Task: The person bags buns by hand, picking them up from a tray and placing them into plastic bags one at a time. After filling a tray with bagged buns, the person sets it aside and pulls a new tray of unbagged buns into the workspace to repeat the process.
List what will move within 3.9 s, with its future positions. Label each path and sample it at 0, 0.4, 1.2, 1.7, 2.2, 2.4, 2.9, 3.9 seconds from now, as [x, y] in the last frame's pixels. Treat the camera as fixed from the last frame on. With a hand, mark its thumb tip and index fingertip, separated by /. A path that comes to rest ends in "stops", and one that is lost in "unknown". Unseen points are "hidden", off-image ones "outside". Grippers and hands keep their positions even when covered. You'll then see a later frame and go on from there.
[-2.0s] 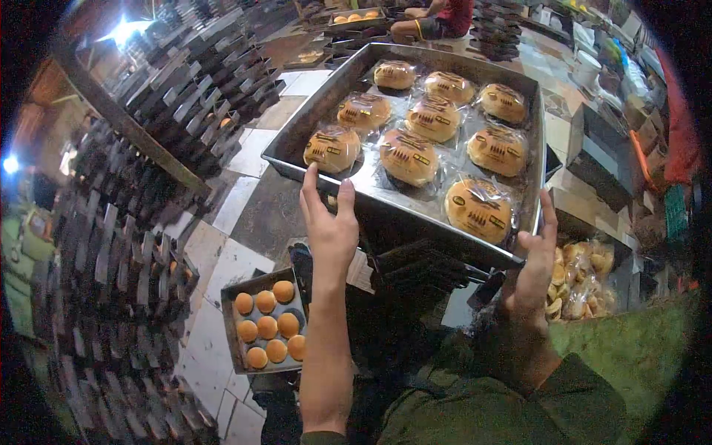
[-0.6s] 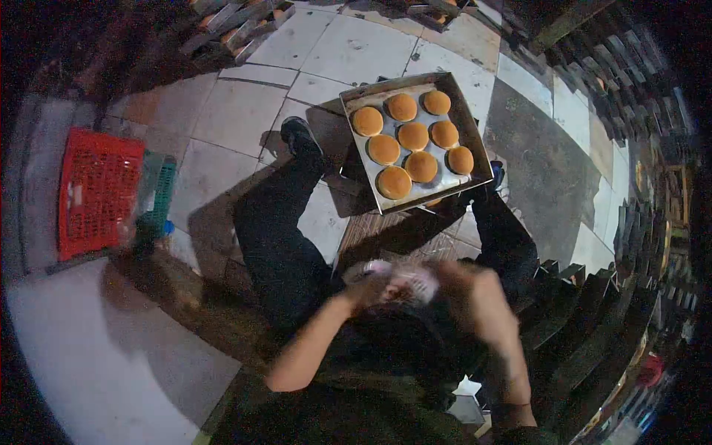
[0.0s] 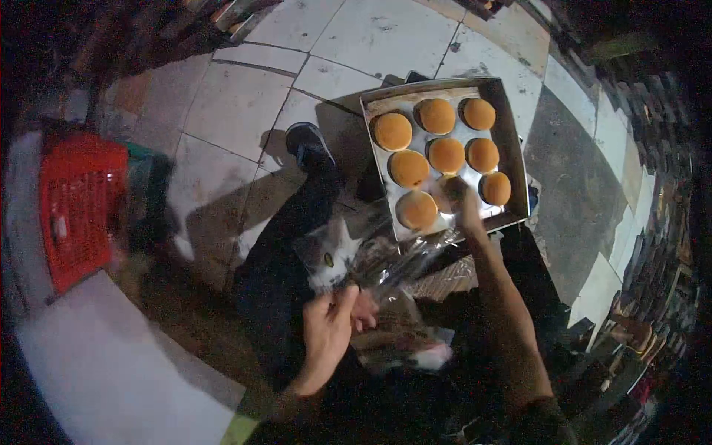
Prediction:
round golden bun: [417, 210] [412, 215] [407, 409] [365, 328] [337, 321] [354, 317] [377, 357] [311, 283]
clear printed plastic bag: [373, 258] [362, 266] [376, 271] [333, 233] [305, 227] [323, 231] [359, 270] [318, 225]
left hand: [355, 286]/[361, 292] [359, 278]/[379, 286] outside/[364, 381] [314, 376]/[345, 324] [293, 427]/[362, 383] [324, 419]/[375, 374] outside/[300, 403] [238, 409]/[235, 399]
right hand: [446, 189]/[444, 187] [405, 209]/[408, 202] outside [361, 440]/[371, 421] outside [400, 436]/[414, 425] [417, 438]/[433, 396] [381, 411]/[387, 399]

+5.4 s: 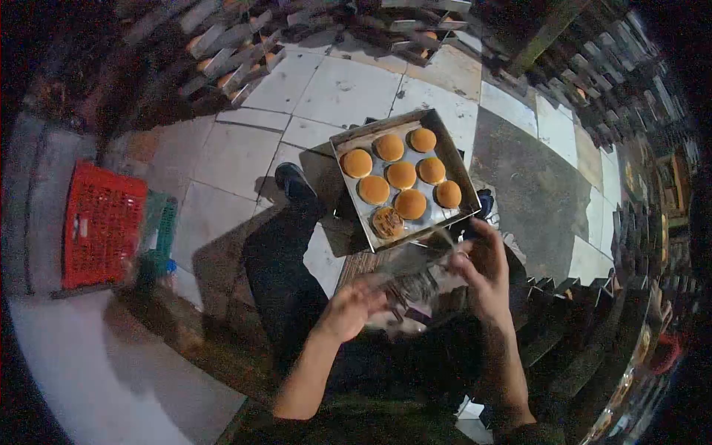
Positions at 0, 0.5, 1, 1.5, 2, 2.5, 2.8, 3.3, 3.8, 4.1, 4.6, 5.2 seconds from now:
round golden bun: [411, 204] [411, 204] [416, 211] [438, 268] [450, 266] [429, 275] [346, 223] [351, 233] [387, 249] [344, 333] [356, 344] [320, 323]
clear printed plastic bag: [414, 285] [379, 264] [389, 265] [370, 274] [394, 230] [424, 266] [356, 226] [359, 233] [392, 244] [351, 323] [363, 341] [324, 322]
left hand: [384, 294]/[390, 275] [357, 242]/[349, 249] [362, 232]/[364, 235] [351, 263]/[352, 255] [272, 271]/[246, 255] [352, 291]/[357, 220] [287, 214]/[327, 200] [275, 243]/[329, 205] [313, 277]/[350, 242] [298, 318]/[306, 304] [308, 340]/[300, 335] [288, 334]/[290, 334]
right hand: [458, 256]/[470, 229] [412, 190]/[414, 192] [425, 196]/[423, 196] [444, 280]/[441, 241] [453, 292]/[450, 257] [390, 338]/[383, 268] [349, 290]/[345, 282] [388, 325]/[395, 308] [430, 357]/[474, 278] [352, 319]/[350, 305] [351, 331]/[353, 327] [357, 338]/[365, 328]

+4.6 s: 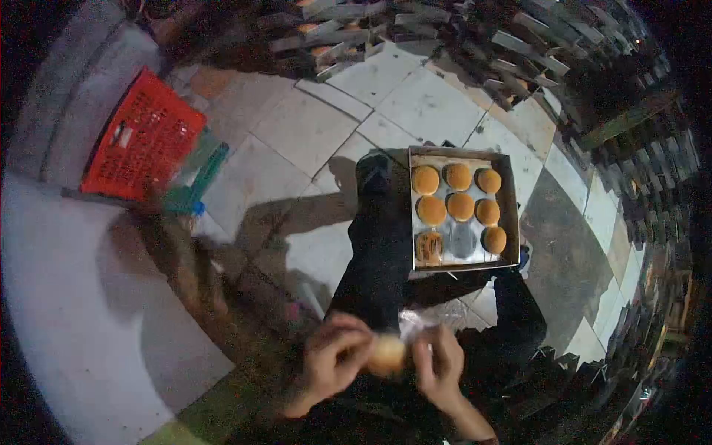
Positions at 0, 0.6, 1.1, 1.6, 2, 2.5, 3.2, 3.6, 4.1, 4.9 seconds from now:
round golden bun: [385, 354] [347, 320] [475, 231] [463, 237] stops
round golden bun: [494, 239] [494, 239] [494, 239] [494, 239] [494, 239] [491, 238] [480, 326] [499, 331] [507, 315] [524, 325]
clear printed plastic bag: [385, 352] [350, 321] [475, 231] [463, 237] stops
clear printed plastic bag: hidden hidden hidden [435, 340] [477, 263] [451, 247] [472, 321] [426, 317] [421, 318] [421, 322]
left hand: [373, 342]/[368, 335] [336, 327]/[334, 327] [320, 332]/[330, 334] [441, 343]/[444, 326] [437, 268]/[428, 270] [419, 244]/[419, 245] [442, 288]/[443, 278] [393, 302]/[387, 312] [376, 306]/[376, 303] [370, 308]/[375, 302]
right hand: [415, 343]/[417, 340] [408, 351]/[421, 343] [470, 296]/[473, 291] [441, 359]/[447, 352] [508, 273]/[507, 274] [490, 234]/[502, 226] [486, 319]/[489, 297] [533, 310]/[509, 299] [534, 306]/[518, 295] [549, 350]/[534, 297]

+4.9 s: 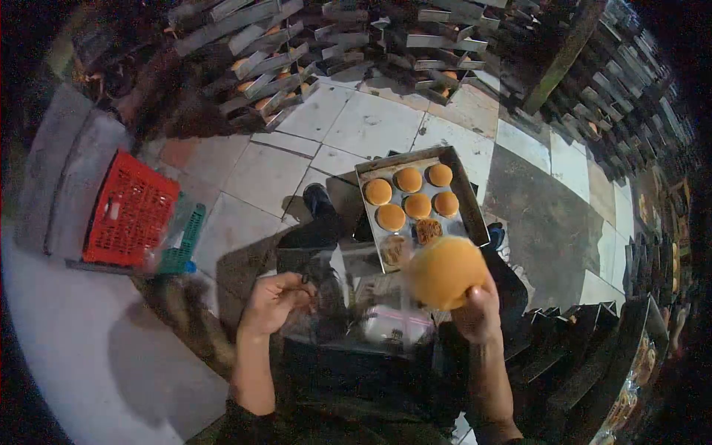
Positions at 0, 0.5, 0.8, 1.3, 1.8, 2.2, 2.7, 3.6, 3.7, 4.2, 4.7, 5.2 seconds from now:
round golden bun: [446, 273] [442, 278] [436, 291] [363, 265] [362, 259] [378, 340] [345, 350] [333, 299] [334, 294] [394, 280] [465, 226] [465, 226]
clear printed plastic bag: [354, 295] [407, 258] [441, 294] [369, 272] [363, 262] [381, 337] [352, 346] [335, 297] [335, 295] [394, 280] [465, 226] [465, 226]
left hand: [306, 289]/[308, 283] [293, 255]/[267, 235] [416, 330]/[415, 260] [314, 239]/[350, 227] [326, 238]/[348, 227] [308, 299]/[327, 293] [286, 317]/[284, 308] [277, 275]/[277, 273] [278, 289]/[278, 290] [197, 346]/[208, 338] [323, 302]/[334, 303] [403, 322]/[399, 295]
right hand: [478, 287]/[460, 248] [436, 308]/[440, 272] [400, 370]/[417, 280] [367, 338]/[361, 327] [408, 401]/[407, 386] [385, 301]/[381, 285] [337, 309]/[338, 309] [346, 262]/[351, 268] [358, 268]/[362, 279] [404, 279]/[411, 265] [394, 346]/[390, 330] [413, 316]/[413, 304]

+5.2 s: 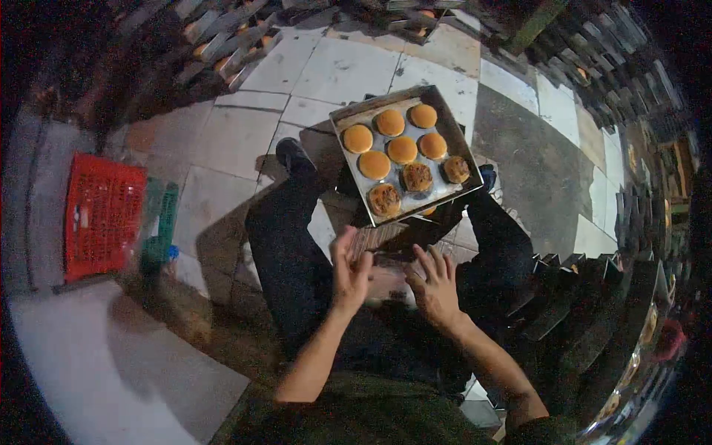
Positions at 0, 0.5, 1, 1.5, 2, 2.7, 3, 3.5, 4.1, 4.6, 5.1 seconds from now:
round golden bun: [374, 165] [374, 165] [374, 165] [374, 165] [367, 164] [428, 191] [437, 229] [334, 238] [319, 222] [362, 229] [342, 318]
clear printed plastic bag: hidden hidden [393, 290] [408, 231] [364, 233] [398, 226] [405, 227] [338, 230] [340, 226] [370, 230] [350, 309]
left hand: [406, 288]/[397, 257] [335, 233]/[338, 232] [350, 238]/[357, 239] [362, 216]/[357, 220] [322, 170]/[325, 173] [367, 199]/[365, 197] [318, 225]/[319, 208] [271, 244]/[323, 197] [242, 225]/[277, 189] [306, 252]/[335, 227] [281, 301]/[282, 299]
right hand: [415, 279]/[414, 266] [395, 310]/[385, 291] [391, 309]/[395, 295] [428, 181]/[430, 185] [366, 153]/[372, 147] [441, 179]/[440, 162] [444, 277]/[451, 234] [352, 352]/[346, 300] [368, 311]/[371, 297] [416, 334]/[440, 248] [333, 287]/[342, 294]

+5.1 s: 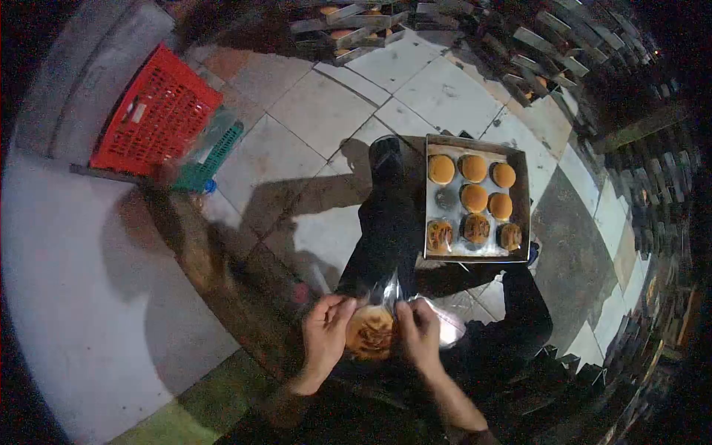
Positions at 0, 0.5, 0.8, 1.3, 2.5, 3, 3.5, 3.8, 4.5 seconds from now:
round golden bun: [372, 332] [377, 259] [378, 327] [465, 205] [446, 201] stops
round golden bun: [474, 198] [474, 198] [474, 198] [474, 198] [474, 198] [474, 195] [517, 204] [495, 279] [467, 292]
clear printed plastic bag: [374, 323] [374, 257] [375, 326] [464, 204] [446, 201] stops
clear printed plastic bag: hidden hidden hidden hidden [490, 257] [462, 189] [491, 212] [487, 282] [481, 308]
left hand: [347, 303]/[346, 299] [336, 270]/[336, 269] [339, 317]/[347, 323] [321, 310]/[336, 299] [452, 269]/[455, 263] [440, 193]/[437, 198] [457, 212]/[453, 213] [468, 249]/[464, 233] [455, 263]/[480, 226]
right hand: [402, 309]/[405, 317] [425, 285]/[423, 291] [398, 357]/[410, 343] [496, 234]/[503, 227] [537, 239]/[536, 240] [484, 191]/[491, 186] [536, 191]/[522, 187] [522, 277]/[520, 261] [432, 402]/[481, 329]

